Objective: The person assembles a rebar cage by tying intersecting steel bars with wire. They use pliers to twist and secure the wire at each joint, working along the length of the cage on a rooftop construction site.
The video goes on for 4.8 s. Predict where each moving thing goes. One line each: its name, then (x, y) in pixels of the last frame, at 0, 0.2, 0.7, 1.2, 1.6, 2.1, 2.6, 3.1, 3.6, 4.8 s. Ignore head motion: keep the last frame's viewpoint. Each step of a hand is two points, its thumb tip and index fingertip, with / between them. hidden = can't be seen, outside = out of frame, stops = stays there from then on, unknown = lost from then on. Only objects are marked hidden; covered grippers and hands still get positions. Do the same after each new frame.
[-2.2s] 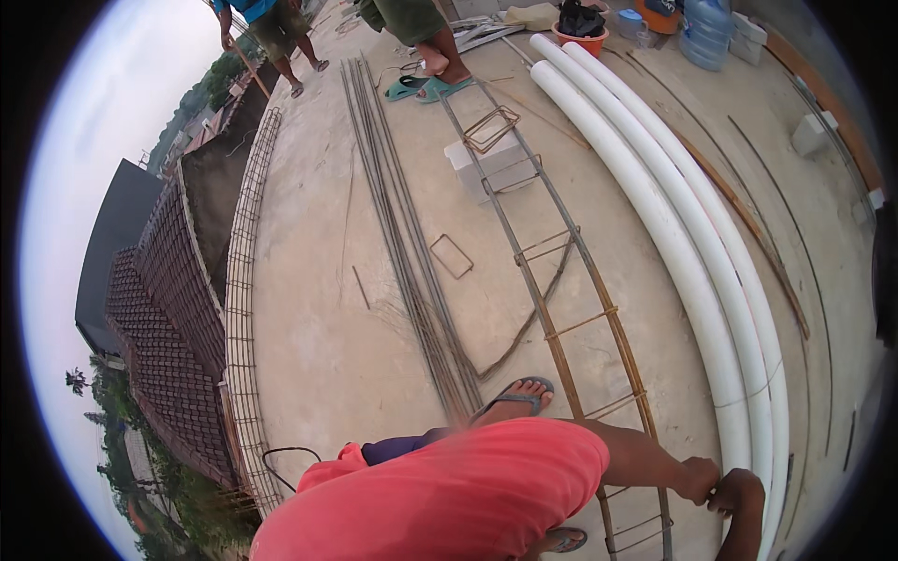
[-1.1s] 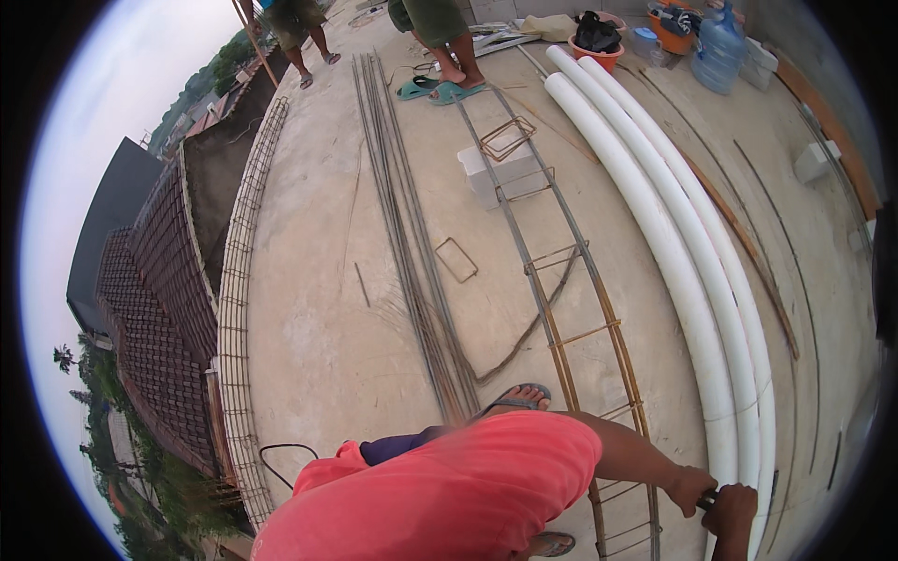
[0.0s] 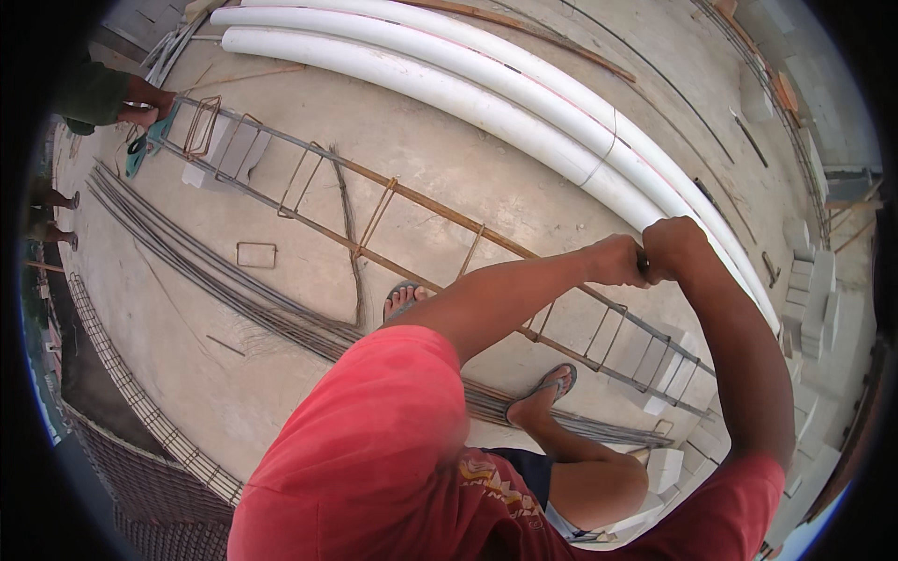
black-handled pliers: (641, 261) (614, 271) (633, 279) (665, 316) (669, 384) (502, 299) (501, 292) (511, 301) stops
thin tie wire: hidden hidden hidden hidden (681, 349) (693, 367) (598, 394) (582, 366) (585, 351) (585, 358)
left hand: (645, 286)/(634, 277) (640, 289)/(634, 279) (621, 300)/(622, 289) (622, 274)/(586, 253) (698, 332)/(672, 322) (536, 279)/(517, 260) (520, 270)/(505, 251) (565, 288)/(564, 263) (608, 343)/(608, 325) (587, 368)/(585, 361)
right hand: (657, 271)/(661, 253) (653, 262)/(652, 242) (645, 296)/(650, 262) (666, 340)/(667, 308) (676, 379)/(666, 353) (694, 385)/(688, 376) (605, 412)/(599, 404) (576, 374)/(579, 363) (581, 352)/(580, 344) (586, 353)/(574, 348)

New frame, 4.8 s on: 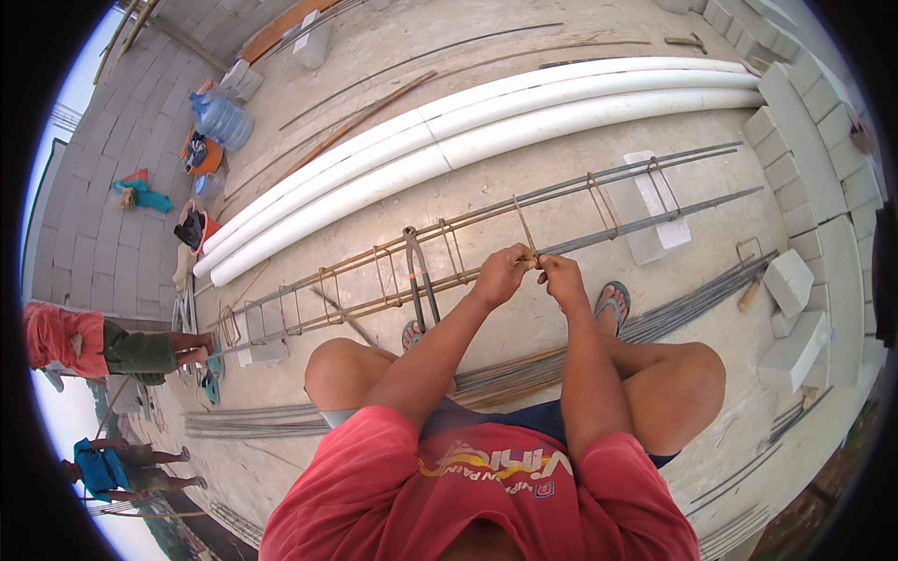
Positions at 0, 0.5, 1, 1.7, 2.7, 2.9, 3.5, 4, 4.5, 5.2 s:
left hand: (533, 265)/(529, 262) (528, 271)/(517, 262) (524, 264)/(520, 256) (528, 246)/(530, 243) (539, 262)/(542, 244) (532, 253)/(530, 236) (522, 259)/(528, 244) (529, 262)/(535, 249) (531, 259)/(536, 247) (466, 244)/(453, 229)
right hand: (541, 258)/(535, 264) (537, 258)/(541, 260) (537, 259)/(539, 264) (538, 260)/(541, 266) (538, 261)/(543, 259) (539, 259)/(543, 260) (537, 256)/(548, 258) (550, 254)/(557, 256) (547, 248)/(553, 250) (552, 258)/(560, 253)

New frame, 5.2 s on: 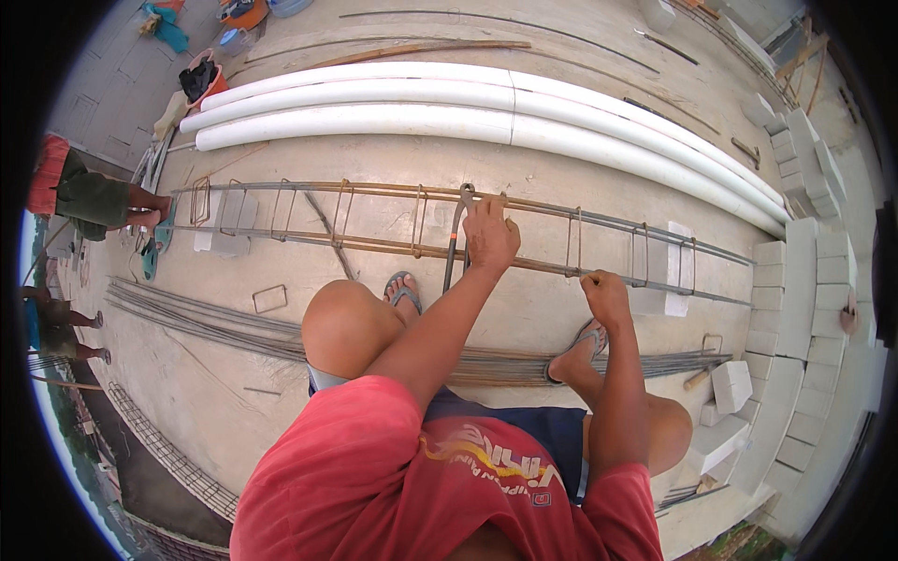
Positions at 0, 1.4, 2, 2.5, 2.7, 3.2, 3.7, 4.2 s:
black-handled pliers: (460, 236) (617, 286) (609, 290) (600, 312) (599, 317) (612, 303) (613, 306) (609, 314)
thin tie wire: (581, 278) (615, 307) (612, 308) (577, 284) (581, 276) (581, 276) (581, 276) hidden
left hand: (512, 228)/(506, 208) (603, 288)/(609, 297) (600, 292)/(606, 298) (579, 297)/(581, 291) (579, 309)/(585, 281) (610, 310)/(620, 305) (619, 315)/(627, 311) (621, 314)/(628, 308)
right hand: (586, 280)/(590, 278) (649, 306)/(646, 292) (637, 309)/(642, 308) (608, 321)/(617, 334) (603, 328)/(606, 340) (625, 322)/(640, 320) (637, 330)/(645, 322) (627, 339)/(639, 336)

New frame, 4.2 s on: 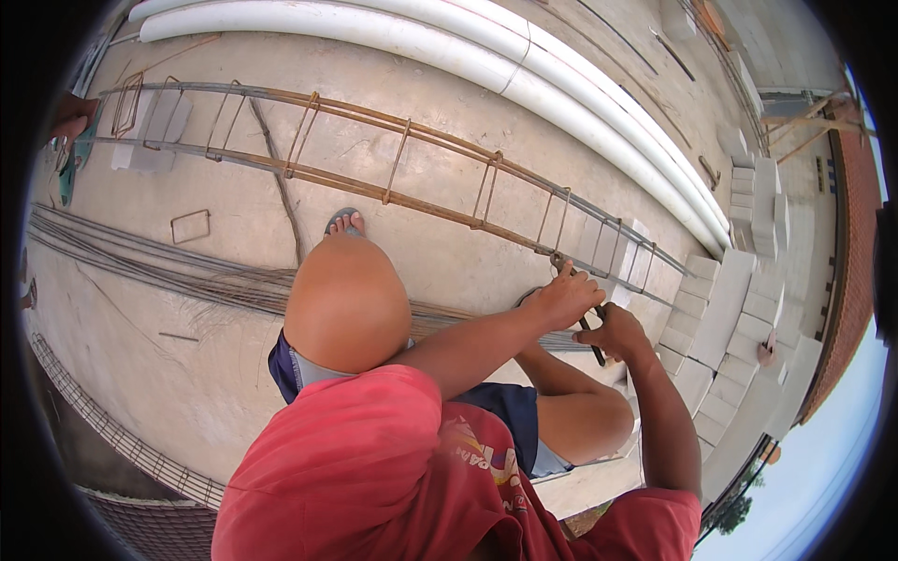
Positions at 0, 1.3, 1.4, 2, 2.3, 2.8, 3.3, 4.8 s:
black-handled pliers: (585, 309) (593, 313) (594, 313) (573, 311) (535, 306) (502, 267) (511, 266) (437, 194)
thin tie wire: hidden hidden hidden (558, 258) (533, 263) (551, 308) (543, 300) (671, 348)
left hand: (584, 302)/(592, 299) (587, 310)/(599, 304) (588, 310)/(600, 304) (564, 281)/(563, 261) (548, 291)/(535, 268) (510, 275)/(509, 270) (521, 261)/(508, 261) (518, 184)/(500, 145)
right hand: (590, 331)/(601, 329) (591, 339)/(606, 339) (590, 341)/(598, 347) (585, 326)/(570, 327) (539, 328)/(531, 328) (551, 335)/(550, 323) (548, 327)/(554, 309) (671, 381)/(667, 373)

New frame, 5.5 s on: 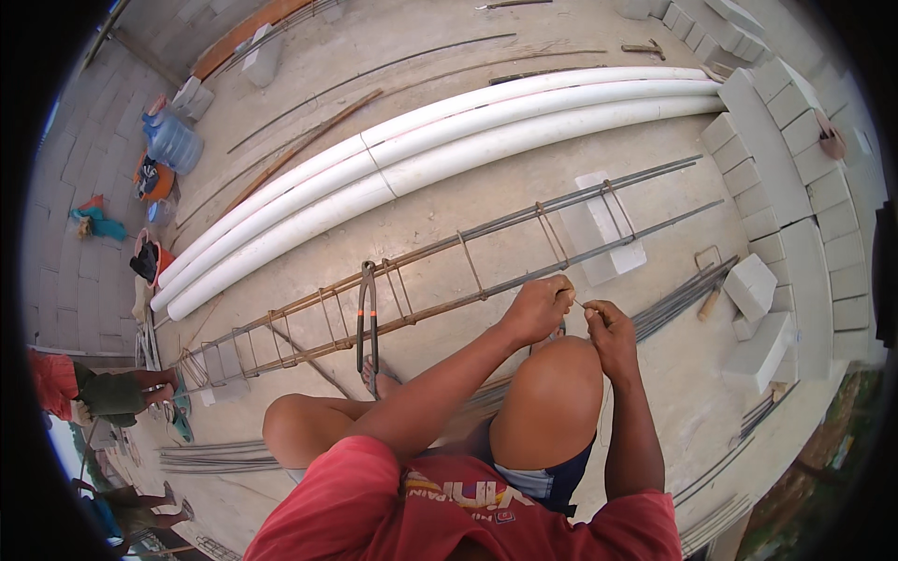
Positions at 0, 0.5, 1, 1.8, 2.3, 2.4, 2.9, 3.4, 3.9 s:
thin tie wire: (578, 302) (582, 286) (566, 266) (568, 271) (566, 265) (568, 265) (568, 265) (563, 270) (560, 271)
left hand: (572, 293)/(568, 299) (547, 245)/(541, 235) (566, 242)/(559, 240) (563, 278)/(565, 275) (564, 250)/(560, 257) (563, 250)/(559, 257) (573, 255)/(567, 259) (550, 286)/(553, 281) (562, 270)/(561, 277)
right hand: (588, 316)/(585, 310) (593, 303)/(587, 299) (570, 271)/(566, 275) (569, 271)/(565, 271) (570, 270)/(565, 272) (570, 271)/(567, 273) (567, 271)/(569, 275) (568, 273)/(568, 274) (568, 272)/(575, 277)

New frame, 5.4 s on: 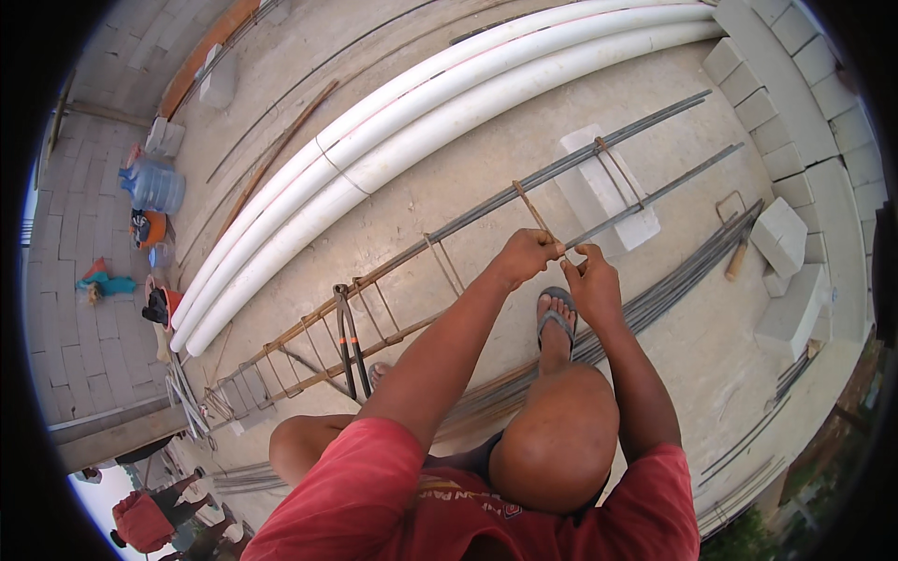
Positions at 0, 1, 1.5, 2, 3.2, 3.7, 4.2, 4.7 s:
black-handled pliers: (347, 338) (347, 338) (350, 329) (311, 341) (640, 262) (631, 279) (629, 275) (611, 201)
thin tie wire: (565, 252) (586, 276) (586, 276) (586, 276) (598, 270) (589, 274) hidden hidden
left hand: (564, 250)/(559, 255) (530, 253)/(518, 241) (373, 319)/(354, 313) (334, 299)/(338, 291) (615, 276)/(624, 278) (597, 280)/(606, 273) (628, 276)/(629, 267) (619, 219)/(616, 208)
right hand: (571, 264)/(576, 265) (597, 275)/(598, 263) unknown

